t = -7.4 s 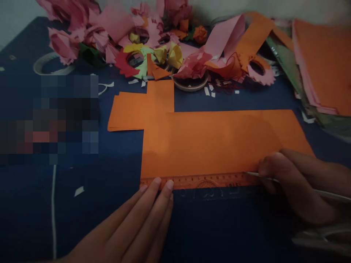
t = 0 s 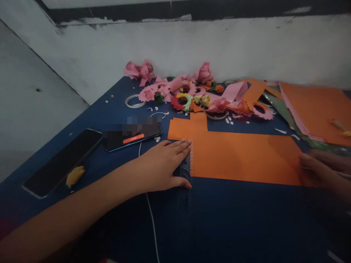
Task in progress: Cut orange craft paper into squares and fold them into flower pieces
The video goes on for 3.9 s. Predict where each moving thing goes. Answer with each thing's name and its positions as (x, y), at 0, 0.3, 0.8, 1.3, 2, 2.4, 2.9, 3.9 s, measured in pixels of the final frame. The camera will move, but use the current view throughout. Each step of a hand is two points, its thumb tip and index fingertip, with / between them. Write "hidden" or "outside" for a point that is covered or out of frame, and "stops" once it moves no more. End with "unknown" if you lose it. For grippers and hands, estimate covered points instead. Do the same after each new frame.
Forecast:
blue and silver drawing compass: (344, 191) (286, 149) (238, 139) (230, 140) stops
left hand: (191, 187)/(193, 146) (190, 186)/(191, 149) (187, 180)/(190, 147) (188, 179)/(190, 148) (186, 181)/(189, 148) stops
right hand: (297, 157)/(302, 166) (219, 134)/(235, 142) (207, 122)/(211, 137) (197, 132)/(211, 140) (195, 134)/(210, 143) (194, 136)/(210, 143) stops

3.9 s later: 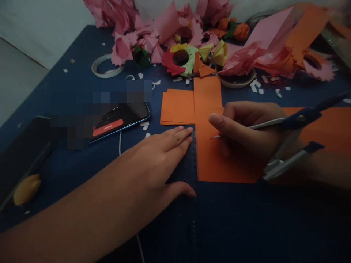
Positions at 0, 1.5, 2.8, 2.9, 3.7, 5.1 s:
blue and silver drawing compass: (291, 132) (293, 135) (257, 136) (257, 137) (250, 133) (244, 140)
right hand: (203, 125)/(229, 138) (203, 126)/(228, 139) (196, 116)/(229, 135) (192, 121)/(230, 134) (196, 111)/(224, 128) (196, 117)/(219, 131)

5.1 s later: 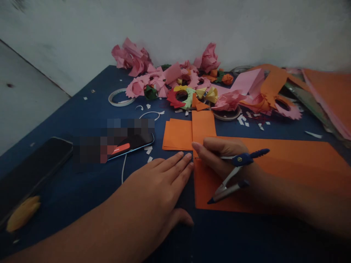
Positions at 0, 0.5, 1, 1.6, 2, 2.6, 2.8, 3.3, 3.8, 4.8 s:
clear plastic ruler: (185, 229) (186, 231) (192, 223) (200, 229) (200, 229) (200, 228) (200, 228) (200, 227) (200, 228) (219, 231)
blue and silver drawing compass: (235, 169) (250, 154) (256, 186) (251, 207) (256, 207) (257, 204) (259, 203) (254, 201) (257, 200) (344, 116)
left hand: (188, 214)/(197, 166) (191, 216)/(195, 166) (194, 198)/(199, 166) (210, 215)/(205, 176) (211, 217)/(203, 176) (210, 215)/(203, 180) (212, 217)/(204, 176) (210, 214)/(203, 180) (211, 216)/(203, 177) (213, 220)/(186, 172)
right hand: (195, 148)/(215, 160) (208, 128)/(216, 152) (205, 155)/(212, 176) (200, 177)/(199, 188) (202, 172)/(207, 188) (199, 176)/(205, 192) (200, 172)/(206, 190) (198, 173)/(204, 191) (199, 169)/(204, 187) (263, 143)/(306, 166)

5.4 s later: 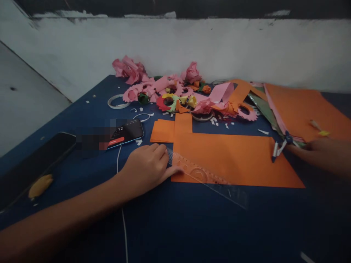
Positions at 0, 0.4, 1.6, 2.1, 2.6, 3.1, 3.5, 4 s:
clear plastic ruler: (203, 178) (211, 158) stops
blue and silver drawing compass: (274, 133) (278, 140) stops
left hand: (183, 170)/(163, 161) (190, 162)/(171, 162) (178, 158)/(175, 150) (178, 159)/(175, 151) (179, 162)/(182, 155) (182, 167)/(188, 159) stops

